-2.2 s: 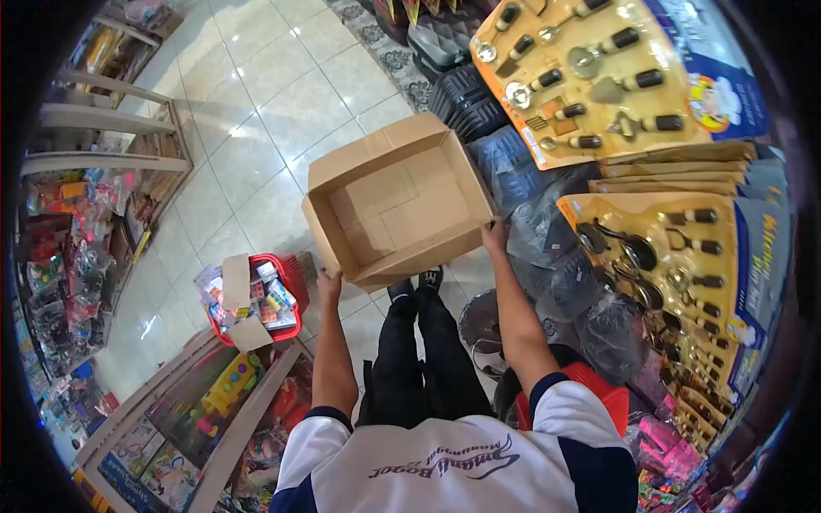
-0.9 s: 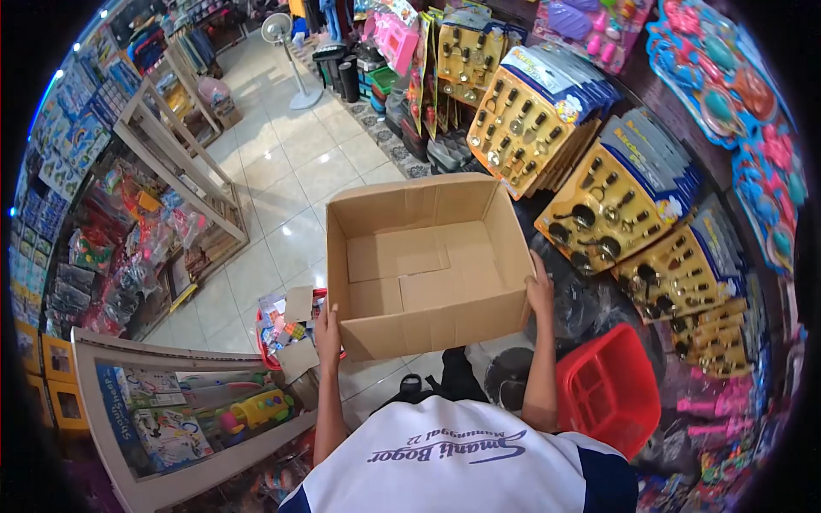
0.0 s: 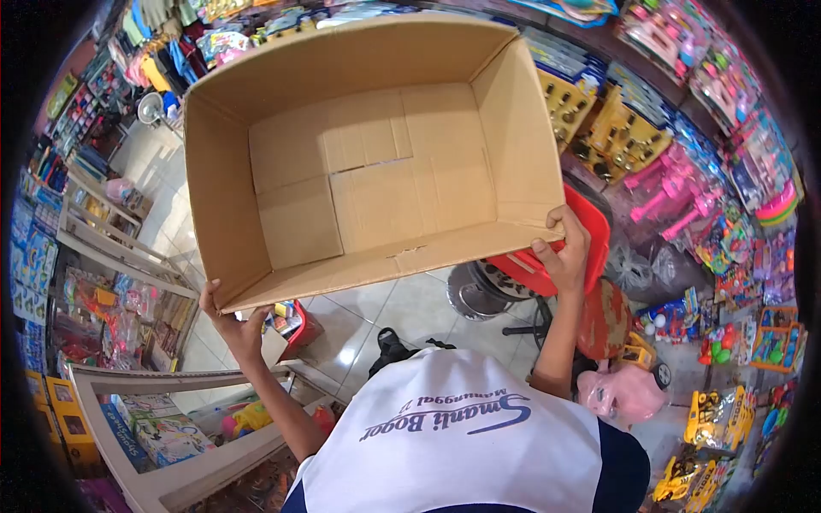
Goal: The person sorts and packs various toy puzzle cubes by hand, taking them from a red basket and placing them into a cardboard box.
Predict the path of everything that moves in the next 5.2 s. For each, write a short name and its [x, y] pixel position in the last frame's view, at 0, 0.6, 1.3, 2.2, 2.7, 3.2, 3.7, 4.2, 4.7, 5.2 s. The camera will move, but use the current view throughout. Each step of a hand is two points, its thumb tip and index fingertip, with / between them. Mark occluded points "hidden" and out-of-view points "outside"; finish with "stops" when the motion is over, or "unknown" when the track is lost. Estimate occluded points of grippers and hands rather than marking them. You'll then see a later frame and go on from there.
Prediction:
large open cardboard box: [372, 167] [609, 224] [696, 281] [624, 317] stops
empty red plastic basket: [554, 250] [554, 250] [554, 250] [554, 250] [554, 250] [554, 250] [554, 250] [554, 250] [522, 242] [522, 241]
left hand: [272, 303]/[214, 280] [513, 297]/[486, 244] [656, 276]/[661, 227] [609, 329]/[603, 307] [608, 336]/[601, 309] [519, 382]/[504, 385] [481, 388]/[471, 386] [464, 244]/[458, 235] [485, 201]/[484, 199] [477, 211]/[478, 194]
right hand: [529, 240]/[554, 226] [701, 345]/[694, 347] [709, 400]/[715, 390] [658, 368]/[663, 359] [656, 368]/[657, 364] [597, 401]/[594, 402] [542, 375]/[541, 373] [586, 304]/[585, 300] [595, 264]/[598, 259] [590, 260]/[592, 256]

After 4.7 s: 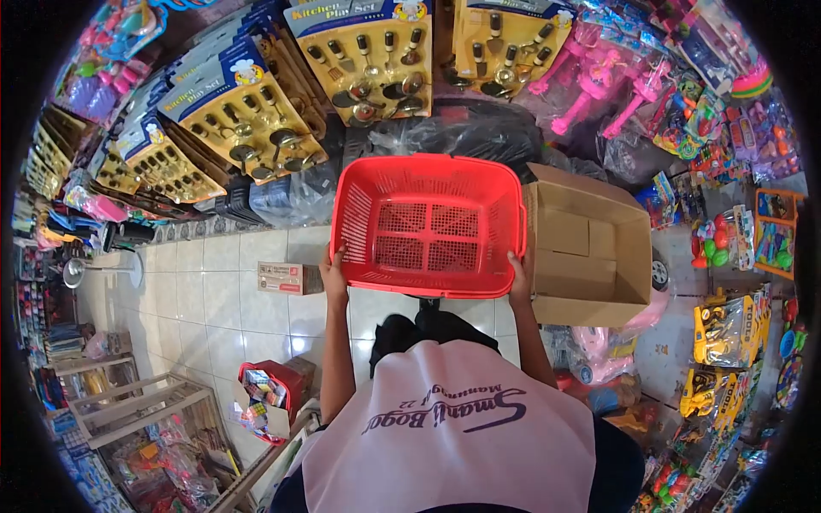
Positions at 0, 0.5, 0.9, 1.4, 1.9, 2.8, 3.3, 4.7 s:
empty red plastic basket: [430, 226] [422, 226] [327, 243] [257, 281] [260, 278] [270, 262] stops
left hand: [341, 248]/[343, 240] [338, 266]/[333, 238] [254, 300]/[249, 277] [218, 346]/[210, 334] [240, 325]/[235, 324] [298, 336]/[300, 338] [322, 390]/[322, 389] [284, 443]/[282, 445]
right hand: [511, 253]/[516, 236] [502, 252]/[506, 236] [390, 254]/[397, 232] [292, 271]/[290, 253] [273, 249]/[272, 241] [309, 275]/[315, 274] [325, 304]/[330, 303] [279, 386]/[278, 368]

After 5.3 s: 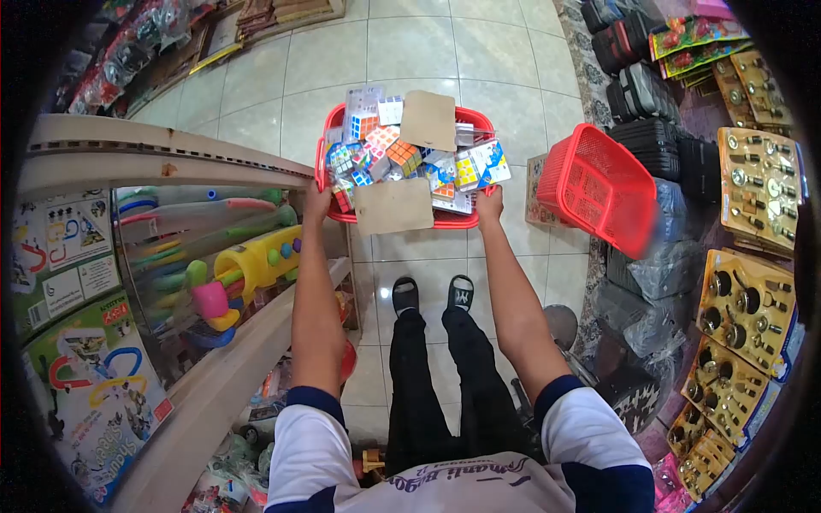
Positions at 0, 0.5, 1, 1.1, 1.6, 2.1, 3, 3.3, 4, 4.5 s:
red basket of puzzle cubes: [408, 164] [415, 172] [501, 316] [529, 352] [633, 411] [662, 451] stops
blue carded puzzle cube pack: [428, 121] [428, 121] [428, 121] [428, 121] [428, 121] [428, 121] [428, 121] [428, 121] [665, 497] [675, 506]
left hand: [329, 188]/[322, 177] [338, 196]/[327, 196] [352, 341]/[345, 326] [378, 376]/[372, 356] [606, 381]/[603, 362] [695, 413]/[695, 401] [695, 408]/[695, 403] [697, 415]/[697, 412] [685, 436]/[690, 441] [696, 442]/[699, 447]
right hand: [479, 188]/[489, 184] [499, 188]/[504, 188] [586, 359]/[593, 346] [591, 393]/[600, 380] [605, 462]/[610, 460] [613, 495]/[617, 492] [597, 486]/[596, 486] [603, 480]/[600, 482] [662, 488]/[658, 500] outside

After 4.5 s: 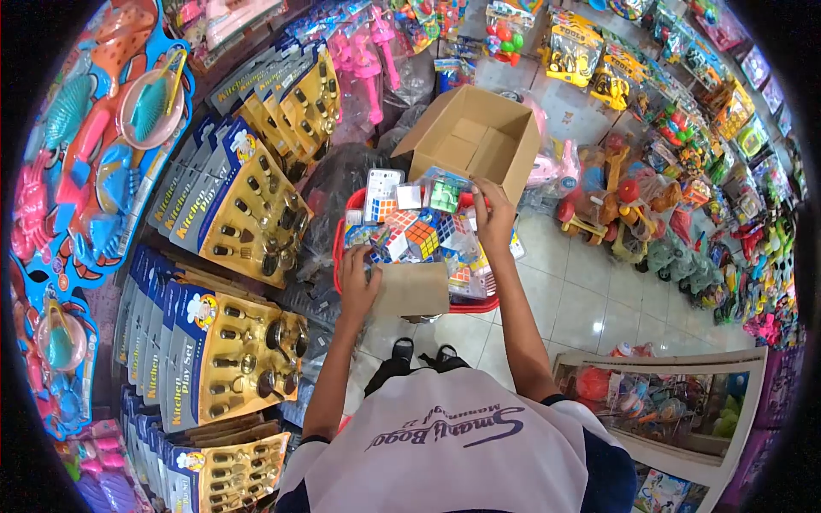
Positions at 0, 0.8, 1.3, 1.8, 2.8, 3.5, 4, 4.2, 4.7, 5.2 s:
blue carded puzzle cube pack: [446, 191] [351, 274] [334, 282] [340, 283] [457, 272] [570, 221] [547, 156] [520, 128] [452, 123] [447, 139]
blue carded puzzle cube pack: [410, 289] [409, 290] [408, 286] [408, 274] [484, 278] [584, 226] [561, 169] [538, 144] [475, 164] [468, 195]
left hand: [379, 268]/[368, 247] [334, 262]/[339, 260] [313, 271]/[318, 266] [318, 268]/[326, 263] [450, 244]/[460, 243] [558, 200]/[560, 203] [529, 143]/[529, 147] [497, 120]/[501, 125] [433, 119]/[437, 121] [431, 130]/[433, 134]
right hand: [477, 190]/[475, 182] [417, 316]/[419, 276] [418, 317]/[408, 292] [424, 290]/[417, 275] [504, 262]/[498, 257] [592, 246]/[600, 215] [567, 190]/[567, 152] [545, 160]/[541, 127] [489, 168]/[479, 149] [483, 194]/[468, 187]

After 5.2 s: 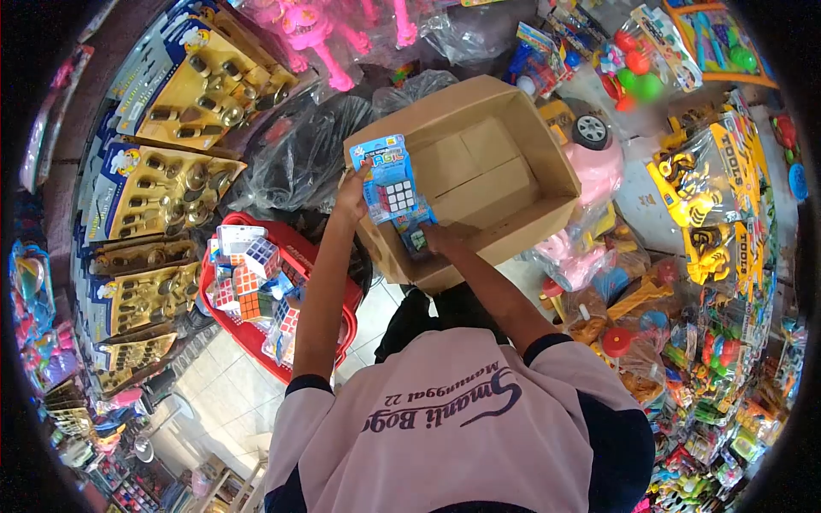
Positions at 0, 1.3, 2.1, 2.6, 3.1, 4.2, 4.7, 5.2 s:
blue carded puzzle cube pack: [386, 180] [448, 212] [446, 215] stops
white pack with green-faced cube: hidden hidden hidden hidden hidden hidden [254, 350] [276, 320]
left hand: [369, 158]/[377, 159] [429, 247]/[425, 231] [427, 241]/[425, 225] [437, 302]/[439, 307] [434, 352]/[424, 348] [315, 395]/[319, 386] [209, 356]/[218, 353] [221, 326]/[221, 308]
right hand: [426, 246]/[419, 224] [450, 233]/[455, 209] [447, 243]/[449, 213] [473, 286]/[479, 275] [439, 349]/[442, 346] [374, 375]/[376, 368] [285, 380]/[286, 376] [273, 333]/[273, 325]

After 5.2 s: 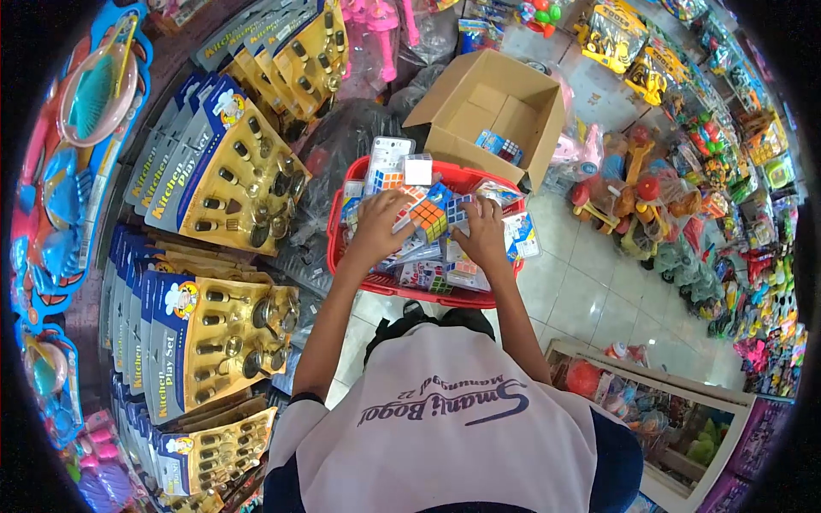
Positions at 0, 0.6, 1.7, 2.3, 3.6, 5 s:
white pack with green-faced cube: [459, 212] [469, 210] [434, 223] [449, 246] [529, 218] [471, 109]
white pack with yellow-faced cube: [516, 237] [516, 237] [503, 244] [486, 216] [559, 220] [547, 98]
left hand: [415, 224]/[410, 202] [425, 236]/[418, 208] [429, 223]/[429, 206] [445, 234]/[452, 213] [528, 198]/[533, 197] [457, 101]/[462, 101]
right hand: [463, 226]/[465, 205] [467, 228]/[478, 193] [522, 248]/[531, 242] [500, 210]/[490, 210] [575, 219]/[558, 204] [566, 99]/[545, 104]

